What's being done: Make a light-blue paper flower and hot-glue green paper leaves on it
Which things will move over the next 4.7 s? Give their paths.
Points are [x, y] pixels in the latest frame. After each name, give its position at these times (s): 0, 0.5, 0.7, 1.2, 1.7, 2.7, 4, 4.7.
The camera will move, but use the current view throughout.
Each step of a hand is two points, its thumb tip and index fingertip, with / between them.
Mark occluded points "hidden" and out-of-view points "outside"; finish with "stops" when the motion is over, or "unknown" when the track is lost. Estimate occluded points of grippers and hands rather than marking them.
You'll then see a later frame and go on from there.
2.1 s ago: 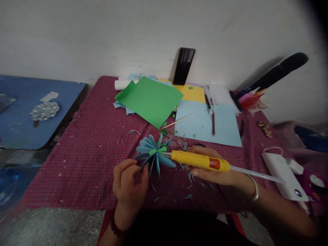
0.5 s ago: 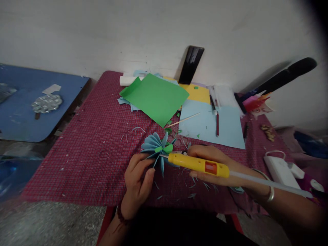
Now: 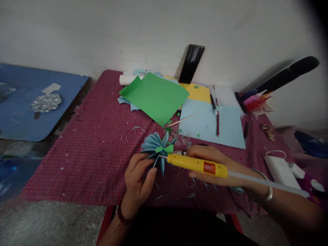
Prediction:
light-blue paper flower with green leaves: [159, 150] [160, 151] [160, 151] [161, 151] [161, 151] [161, 152] [165, 155] [173, 160]
yellow hot glue gun: [197, 165] [199, 166] [198, 166] [200, 167] [200, 166] [203, 167] [211, 172] [223, 179]
left hand: [153, 167]/[156, 162] [156, 168]/[156, 162] [157, 167]/[156, 162] [155, 166]/[158, 164] [153, 164]/[158, 163] [156, 166]/[159, 165] [159, 162]/[160, 162] [169, 164]/[168, 168]
right hand: [188, 175]/[192, 168] [190, 177]/[194, 168] [190, 178]/[193, 169] [191, 178]/[195, 169] [192, 179]/[197, 171] [193, 179]/[198, 171] [200, 181]/[203, 174] [213, 188]/[217, 183]

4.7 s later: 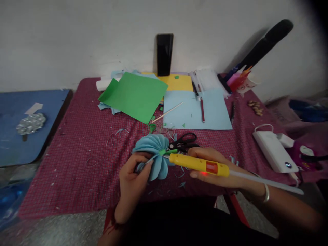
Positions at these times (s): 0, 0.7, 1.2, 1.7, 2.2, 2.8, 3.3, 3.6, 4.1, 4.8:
light-blue paper flower with green leaves: [154, 156] [158, 158] [156, 157] [155, 157] [154, 158] [153, 156] [149, 154] [144, 153] [141, 156] [141, 157]
yellow hot glue gun: [199, 165] [202, 168] [198, 171] [200, 169] [195, 167] [193, 164] [202, 164] [194, 169] [189, 167] [189, 170]
left hand: [150, 161]/[149, 164] [154, 159]/[149, 164] [152, 161]/[151, 161] [148, 166]/[153, 162] [146, 167]/[151, 163] [146, 163]/[150, 159] [141, 157]/[141, 155] [134, 156]/[129, 151] [125, 159]/[115, 148] [127, 161]/[116, 150]
right hand: [189, 175]/[195, 170] [194, 179]/[196, 172] [191, 183]/[193, 174] [190, 179]/[194, 172] [187, 177]/[194, 172] [184, 178]/[195, 169] [188, 175]/[197, 169] [183, 180]/[190, 173] [179, 180]/[187, 174] [179, 182]/[185, 173]

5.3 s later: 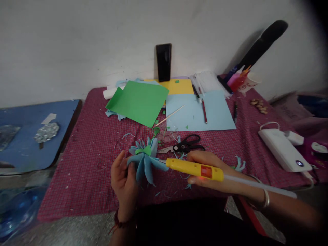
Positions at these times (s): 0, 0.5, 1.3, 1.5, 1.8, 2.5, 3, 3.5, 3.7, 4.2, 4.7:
light-blue paper flower with green leaves: [147, 159] [147, 159] [148, 159] [151, 156] [154, 155] [154, 156] [154, 154] [155, 155] [155, 154] [148, 155] [148, 153]
yellow hot glue gun: [195, 169] [194, 167] [194, 165] [198, 168] [195, 175] [196, 173] [196, 173] [193, 169] [193, 173] [212, 130] [221, 120]
left hand: [133, 162]/[121, 152] [133, 162]/[122, 152] [134, 161]/[124, 151] [136, 160]/[127, 151] [141, 162]/[133, 151] [143, 162]/[137, 150] [141, 157]/[135, 146] [142, 160]/[136, 149] [142, 159]/[136, 148] [135, 156]/[131, 149] [144, 165]/[143, 168]
right hand: [185, 182]/[194, 174] [185, 180]/[195, 172] [184, 178]/[193, 171] [185, 180]/[194, 174] [183, 188]/[191, 178] [185, 185]/[194, 177] [184, 186]/[193, 176] [181, 181]/[191, 173] [182, 187]/[192, 177] [207, 137]/[210, 133] [216, 125]/[216, 119]

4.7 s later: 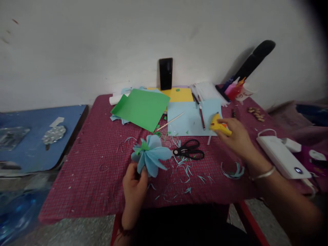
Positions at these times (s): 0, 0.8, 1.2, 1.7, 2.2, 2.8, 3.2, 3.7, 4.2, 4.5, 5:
light-blue paper flower with green leaves: [150, 155] [151, 155] [153, 156] [156, 154] [163, 152] [163, 148] [160, 150] [149, 146] [146, 143] [144, 140] [156, 133]
left hand: [145, 166]/[144, 169] [149, 168]/[149, 173] [152, 168]/[152, 172] [156, 166]/[156, 170] [164, 167]/[165, 168] [159, 156]/[160, 154] [155, 154]/[156, 156] [133, 145]/[130, 139] [142, 150]/[140, 150] [136, 135]/[134, 134] [145, 129]/[143, 131]
right hand: [214, 130]/[214, 124] [159, 152]/[162, 153] [168, 161]/[168, 155] [169, 160]/[170, 154] [170, 157]/[170, 157] [168, 156]/[171, 161] [179, 159]/[178, 157] [161, 151]/[163, 154] [154, 149]/[159, 152] [156, 136]/[161, 140] [181, 131]/[184, 137]

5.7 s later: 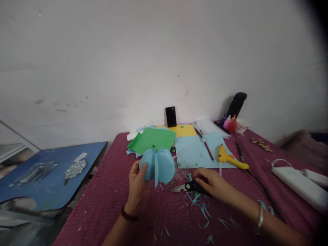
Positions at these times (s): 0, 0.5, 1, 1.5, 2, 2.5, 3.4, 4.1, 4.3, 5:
light-blue paper flower with green leaves: [157, 167] [155, 184] [159, 178] [155, 169] [163, 171] [166, 199] [164, 194] [163, 199] [167, 209] [192, 197]
left hand: [147, 164]/[145, 163] [147, 173]/[145, 175] [150, 170]/[148, 171] [147, 171]/[146, 172] [165, 195]/[168, 186] [150, 176]/[154, 168] [152, 178]/[159, 173] [161, 183]/[159, 183] [164, 196]/[162, 186] [186, 187]/[180, 186]
right hand: [197, 178]/[195, 181] [175, 183]/[174, 180] [172, 164]/[170, 164] [167, 178]/[164, 178] [170, 169]/[171, 169] [170, 181]/[169, 179] [166, 178]/[170, 180] [168, 184]/[170, 182] [175, 198]/[175, 194] [203, 180]/[200, 174]

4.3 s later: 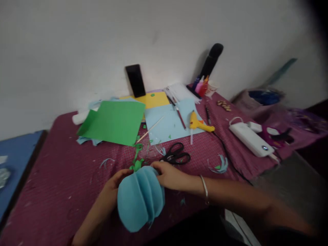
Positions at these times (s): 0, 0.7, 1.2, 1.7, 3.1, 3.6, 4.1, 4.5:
light-blue paper flower with green leaves: [141, 197] [167, 179] [168, 148] [178, 147] [172, 146] stops
red and black pencil: [181, 118] [181, 118] [181, 118] [181, 118] [200, 114] [186, 126] [184, 129] [183, 131]
left hand: [137, 185]/[134, 173] [160, 170]/[153, 167] [161, 140]/[157, 137] [183, 154]/[181, 142] [168, 148]/[170, 143] [169, 149]/[170, 145] [173, 147]/[172, 144] [173, 147]/[172, 145]
right hand: [150, 181]/[149, 177] [177, 158]/[174, 152] [178, 149]/[177, 150] [180, 152]/[176, 150] [190, 113]/[186, 114] [176, 127]/[176, 128] [176, 133]/[174, 134] [176, 134]/[174, 135]

